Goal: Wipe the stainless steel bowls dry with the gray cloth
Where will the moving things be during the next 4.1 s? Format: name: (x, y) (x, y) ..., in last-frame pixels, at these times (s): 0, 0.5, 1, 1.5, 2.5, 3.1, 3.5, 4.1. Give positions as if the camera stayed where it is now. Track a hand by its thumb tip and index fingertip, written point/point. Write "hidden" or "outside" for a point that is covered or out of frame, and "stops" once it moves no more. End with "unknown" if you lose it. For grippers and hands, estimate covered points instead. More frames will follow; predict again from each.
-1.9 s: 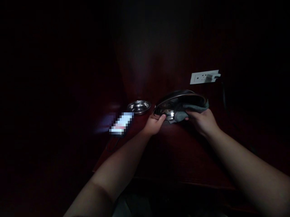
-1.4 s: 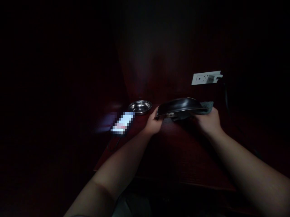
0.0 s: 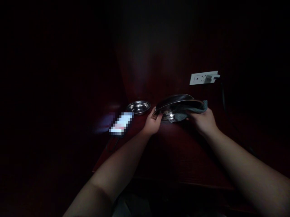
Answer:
gray cloth: (194, 110) (196, 109) (198, 108) (188, 111) (189, 112) stops

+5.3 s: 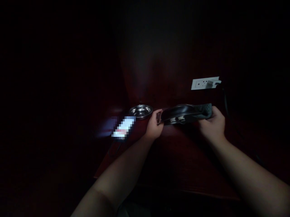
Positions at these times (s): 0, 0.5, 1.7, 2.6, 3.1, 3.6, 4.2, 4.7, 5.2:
gray cloth: (202, 112) (197, 114) (194, 116) (204, 114) (197, 116) (206, 114) (195, 117) (199, 115) (197, 113)
left hand: (165, 120)/(163, 111) (167, 120)/(164, 112) (170, 124)/(168, 115) (168, 123)/(163, 112) (168, 124)/(169, 120) (164, 121)/(165, 111) (167, 121)/(166, 113) (165, 122)/(165, 114) (164, 120)/(164, 114)
right hand: (195, 115)/(200, 114) (189, 115)/(193, 109) (189, 115)/(192, 111) (193, 116)/(198, 113) (189, 117)/(193, 114) (194, 118)/(198, 116) (188, 118)/(192, 114) (191, 117)/(193, 112) (190, 117)/(195, 113)

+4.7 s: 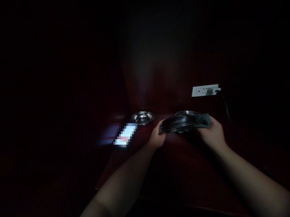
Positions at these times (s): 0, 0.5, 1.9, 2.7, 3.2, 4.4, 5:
stainless steel bowl: (183, 123) (181, 121) (184, 122) (178, 120) (178, 119) (179, 120) (181, 121)
gray cloth: (201, 122) (199, 120) (199, 125) (193, 120) (192, 120) (194, 118) (199, 121)
left hand: (167, 129)/(167, 120) (166, 127)/(165, 121) (167, 129)/(167, 121) (164, 127)/(163, 119) (164, 127)/(162, 117) (165, 127)/(164, 119) (166, 127)/(167, 121)

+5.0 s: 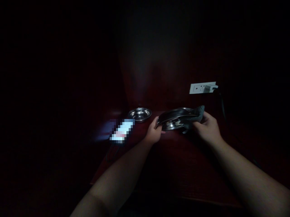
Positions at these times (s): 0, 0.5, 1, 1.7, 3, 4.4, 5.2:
left hand: (163, 123)/(164, 117) (167, 125)/(164, 118) (165, 123)/(163, 117) (164, 123)/(163, 116) (165, 122)/(163, 118) (170, 126)/(171, 126) (168, 126)/(171, 126)
right hand: (190, 121)/(191, 117) (190, 118)/(192, 114) (188, 119)/(189, 119) (189, 120)/(191, 114) (188, 119)/(191, 116) (186, 119)/(192, 124) (184, 119)/(189, 122)

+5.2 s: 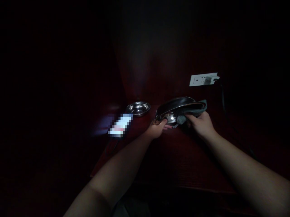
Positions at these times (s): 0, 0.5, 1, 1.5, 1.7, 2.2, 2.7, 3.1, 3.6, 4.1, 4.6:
left hand: (167, 119)/(169, 119) (167, 118)/(168, 118) (167, 119)/(167, 118) (174, 126)/(174, 115) (175, 127)/(175, 114) (175, 132)/(177, 116) (174, 130)/(174, 113) (173, 128)/(173, 115) (173, 128)/(173, 115) (173, 130)/(174, 115) (177, 132)/(176, 112)
right hand: (184, 112)/(188, 116) (186, 112)/(190, 114) (187, 112)/(191, 109) (195, 107)/(195, 108) (193, 108)/(194, 109) (193, 108)/(193, 108) (191, 109)/(188, 112) (185, 111)/(186, 110) (189, 110)/(191, 107) (191, 109)/(193, 107) (187, 110)/(185, 110)

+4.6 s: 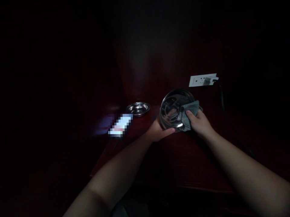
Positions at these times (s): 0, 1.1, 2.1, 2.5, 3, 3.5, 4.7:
stainless steel bowl: (178, 110) (175, 111) (176, 114) (178, 113) (175, 115) (175, 119) (179, 122)
gray cloth: (189, 113) hidden (190, 114) (192, 114) (189, 116) (188, 118) (202, 107)
left hand: (177, 132)/(176, 112) (170, 124)/(161, 105) (169, 126)/(162, 105) (173, 128)/(162, 104) (169, 127)/(163, 106) (167, 126)/(165, 110) (160, 121)/(166, 124)

